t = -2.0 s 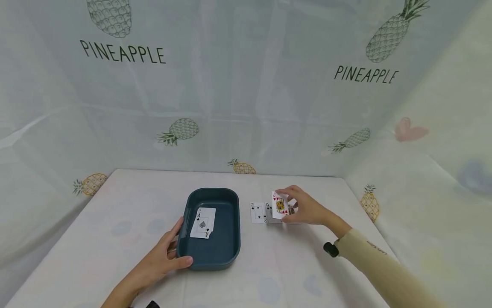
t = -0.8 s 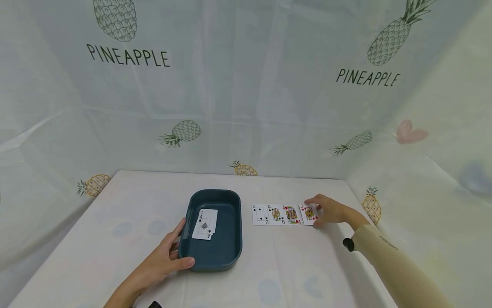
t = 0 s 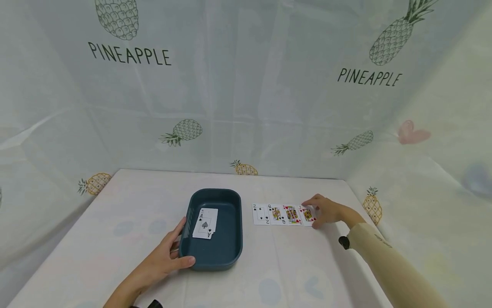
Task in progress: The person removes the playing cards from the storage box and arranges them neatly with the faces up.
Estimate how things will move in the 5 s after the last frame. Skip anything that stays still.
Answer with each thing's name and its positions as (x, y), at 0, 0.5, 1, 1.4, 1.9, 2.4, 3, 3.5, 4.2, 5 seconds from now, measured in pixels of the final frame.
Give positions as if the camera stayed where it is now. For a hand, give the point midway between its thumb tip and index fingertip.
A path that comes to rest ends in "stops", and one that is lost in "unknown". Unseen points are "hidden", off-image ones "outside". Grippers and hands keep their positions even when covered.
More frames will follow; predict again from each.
right hand: (311, 219) (311, 220) (310, 219) (310, 219) (295, 206) (258, 203) (216, 209) (204, 217) (203, 226) (204, 229)

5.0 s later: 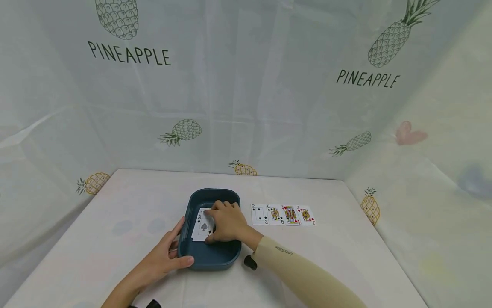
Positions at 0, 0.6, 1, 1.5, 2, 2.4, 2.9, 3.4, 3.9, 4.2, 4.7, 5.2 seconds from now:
ace of spades playing card: (204, 226) (202, 223) (205, 217) (243, 206) (289, 212) (315, 213) (324, 216) (323, 217) stops
right hand: (203, 229) (201, 225) (205, 221) (244, 210) (292, 216) (319, 217) (330, 220) (329, 220) (326, 221) stops

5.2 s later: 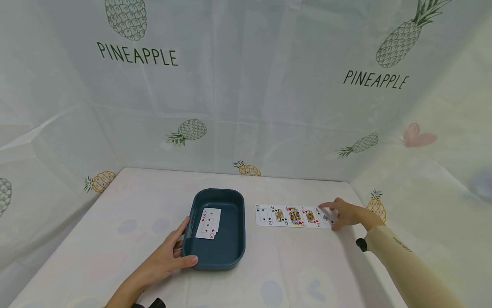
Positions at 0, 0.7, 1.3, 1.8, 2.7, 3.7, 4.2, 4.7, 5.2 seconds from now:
right hand: (331, 221) (311, 208) (260, 198) (222, 204) (205, 221) (209, 228) stops

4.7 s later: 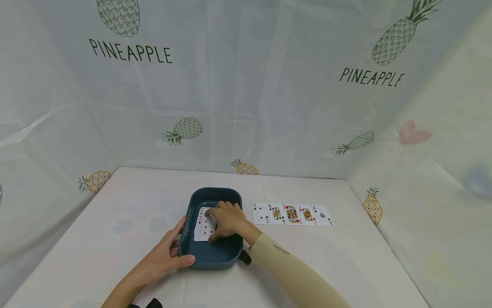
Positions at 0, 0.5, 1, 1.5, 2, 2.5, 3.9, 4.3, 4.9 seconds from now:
five of diamonds playing card: (204, 226) (205, 224) (208, 224) (235, 212) (261, 226) (265, 239) stops
right hand: (206, 231) (206, 231) (208, 226) (238, 216) (265, 229) (268, 243) stops

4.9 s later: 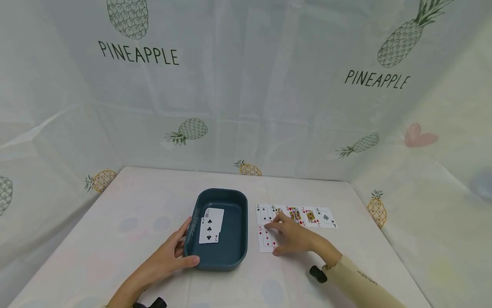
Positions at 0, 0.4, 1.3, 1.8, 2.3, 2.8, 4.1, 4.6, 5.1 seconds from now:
three of clubs playing card: (209, 229) (209, 229) (209, 229) (209, 229) (209, 229) (210, 230) (208, 223) (223, 212) (269, 216)
right hand: (271, 243) (267, 235) (216, 217) (206, 225) (207, 232) (209, 232) (205, 226) (221, 216) (269, 219)

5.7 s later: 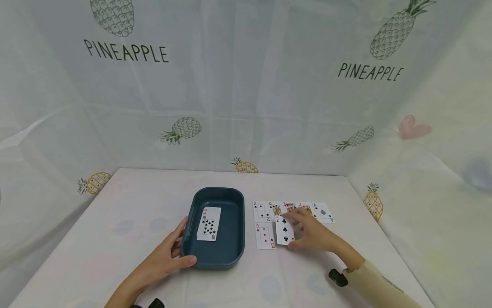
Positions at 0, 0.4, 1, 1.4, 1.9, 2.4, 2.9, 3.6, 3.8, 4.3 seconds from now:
three of clubs playing card: (284, 230) (284, 233) (283, 235) (280, 235) (280, 235) (279, 236) stops
right hand: (287, 234) (287, 238) (287, 239) (285, 240) (285, 240) (285, 240) (283, 237) (254, 216) (240, 211) (214, 214)

